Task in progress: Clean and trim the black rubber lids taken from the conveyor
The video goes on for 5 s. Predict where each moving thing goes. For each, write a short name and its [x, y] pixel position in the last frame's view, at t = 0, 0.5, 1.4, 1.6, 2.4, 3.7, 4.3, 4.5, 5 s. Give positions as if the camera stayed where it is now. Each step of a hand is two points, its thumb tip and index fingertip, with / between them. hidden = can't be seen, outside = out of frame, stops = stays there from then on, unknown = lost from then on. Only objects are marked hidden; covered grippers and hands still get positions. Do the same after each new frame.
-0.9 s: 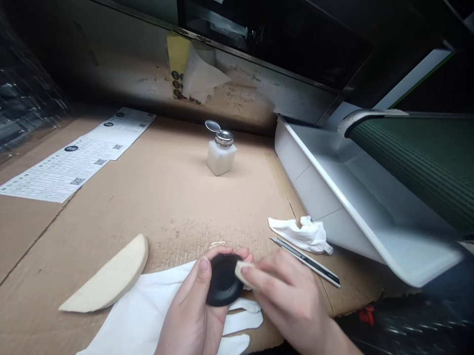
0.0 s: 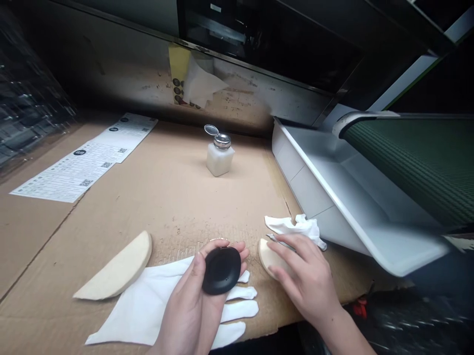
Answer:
black rubber lid: [221, 270] [217, 269] [212, 271] [212, 271] [217, 270] [216, 270] [216, 271] [215, 271] [217, 275]
crumpled white cloth: [296, 228] [279, 200] [237, 141] [230, 237] [293, 225] [249, 271] [257, 231] [276, 211] [273, 214]
left hand: [201, 249]/[225, 246] [196, 247]/[220, 242] [189, 248]/[217, 244] [191, 251]/[219, 243] [196, 252]/[220, 246] [198, 251]/[221, 244] [198, 252]/[220, 246] [193, 252]/[220, 247] [189, 257]/[224, 251]
right hand: [273, 260]/[269, 241] [270, 177]/[267, 181] [229, 129]/[229, 134] [232, 222]/[238, 228] [293, 222]/[291, 223] [232, 270]/[232, 284] [263, 235]/[264, 242] [283, 214]/[284, 217] [276, 222]/[272, 218]

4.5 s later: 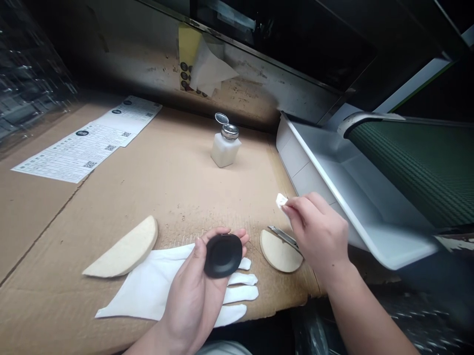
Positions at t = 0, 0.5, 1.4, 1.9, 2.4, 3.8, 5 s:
rounded beige sponge pad: [281, 251] [281, 251] [281, 251] [281, 251] [281, 251] [250, 275] [239, 281]
crumpled white cloth: [284, 203] [279, 206] [297, 221] stops
right hand: [290, 207]/[290, 210] [281, 215]/[277, 210] [280, 243]/[270, 221] [218, 262]/[230, 218] [232, 254]/[244, 215] [259, 275]/[247, 260] [253, 282]/[240, 273]

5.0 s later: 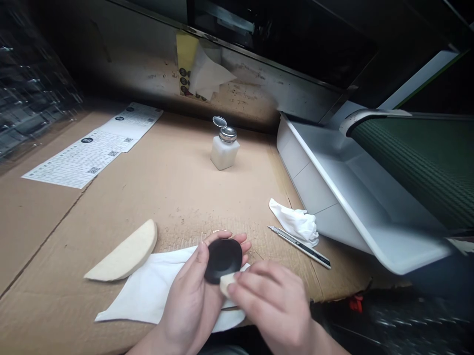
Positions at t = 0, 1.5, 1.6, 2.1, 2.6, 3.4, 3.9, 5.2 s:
rounded beige sponge pad: [234, 287] [239, 281] [238, 280] [287, 250] [239, 278] [240, 263] [260, 241] [233, 271]
left hand: [205, 240]/[228, 235] [209, 241]/[228, 235] [209, 240]/[228, 236] [203, 240]/[229, 237] [208, 243]/[233, 236] [198, 240]/[227, 233] [199, 241]/[230, 236] [195, 240]/[230, 235]
right hand: [250, 287]/[236, 278] [243, 293]/[230, 280] [240, 294]/[228, 281] [288, 254]/[280, 246] [254, 281]/[247, 269] [255, 270]/[242, 257] [249, 240]/[248, 224] [234, 273]/[225, 262]

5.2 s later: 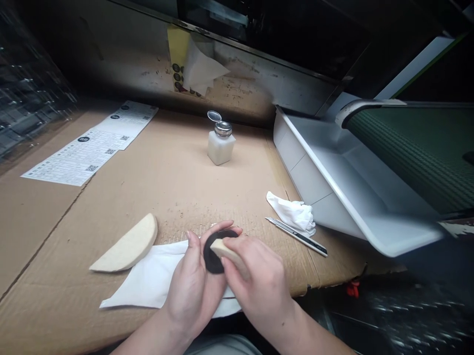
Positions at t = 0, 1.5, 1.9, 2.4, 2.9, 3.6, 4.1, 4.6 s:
rounded beige sponge pad: [230, 256] [264, 253] [224, 256] [263, 227] [274, 251] stops
crumpled white cloth: [293, 212] [293, 212] [293, 212] [293, 212] [293, 212] [293, 212] [293, 212] [278, 202]
silver and black utility knife: [298, 236] [298, 236] [298, 236] [298, 236] [298, 236] [276, 230] [271, 225] [281, 230]
left hand: [194, 230]/[228, 225] [194, 228]/[230, 223] [196, 230]/[230, 225] [202, 229]/[232, 224] [198, 229]/[228, 225] [202, 231]/[218, 222] [194, 231]/[218, 221] [205, 232]/[222, 219]
right hand: [231, 259]/[223, 249] [265, 261]/[253, 254] [230, 264]/[220, 253] [273, 234]/[264, 223] [279, 237]/[274, 226] [275, 234]/[269, 226] [269, 227]/[264, 222] [276, 191]/[273, 195]

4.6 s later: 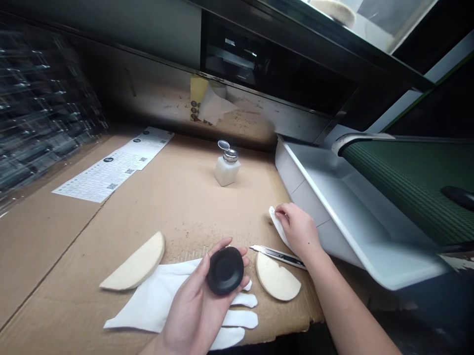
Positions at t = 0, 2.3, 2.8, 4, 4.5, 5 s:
black rubber lid: [225, 271] [136, 214] stops
black rubber lid: [460, 198] [454, 189] [452, 183] [226, 265] [222, 263] [217, 260]
crumpled white cloth: [279, 225] outside outside [281, 220] [291, 229] [291, 229]
silver and black utility knife: [281, 256] [281, 256] [281, 256] [281, 256] [277, 254] [263, 261]
right hand: [277, 214]/[275, 218] outside [457, 167]/[448, 173] [282, 231]/[274, 227] [277, 254]/[269, 251] [261, 265]/[255, 247]

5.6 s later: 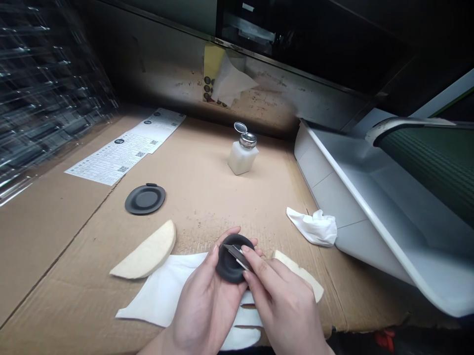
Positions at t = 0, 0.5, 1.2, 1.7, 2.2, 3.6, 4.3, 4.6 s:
black rubber lid: [236, 258] [237, 258] [237, 260] [240, 268] [241, 267] [244, 268] [242, 270] [239, 272]
rounded beige sponge pad: [298, 275] [298, 275] [298, 275] [292, 276] [263, 298] [258, 292] [249, 261] [242, 256]
silver and black utility knife: [244, 262] [244, 263] [291, 260] [333, 268] stops
left hand: [219, 244]/[236, 232] [219, 244]/[238, 234] [218, 242]/[235, 229] [223, 246]/[251, 241] [223, 243]/[247, 242] [230, 243]/[251, 245] [226, 241]/[250, 243] [227, 242]/[248, 242]
right hand: [253, 273]/[243, 249] [254, 274]/[242, 251] [288, 263]/[277, 242] [290, 296]/[281, 265] [266, 301]/[252, 289] [263, 299]/[249, 288] [257, 265]/[246, 255] [248, 263]/[239, 249]

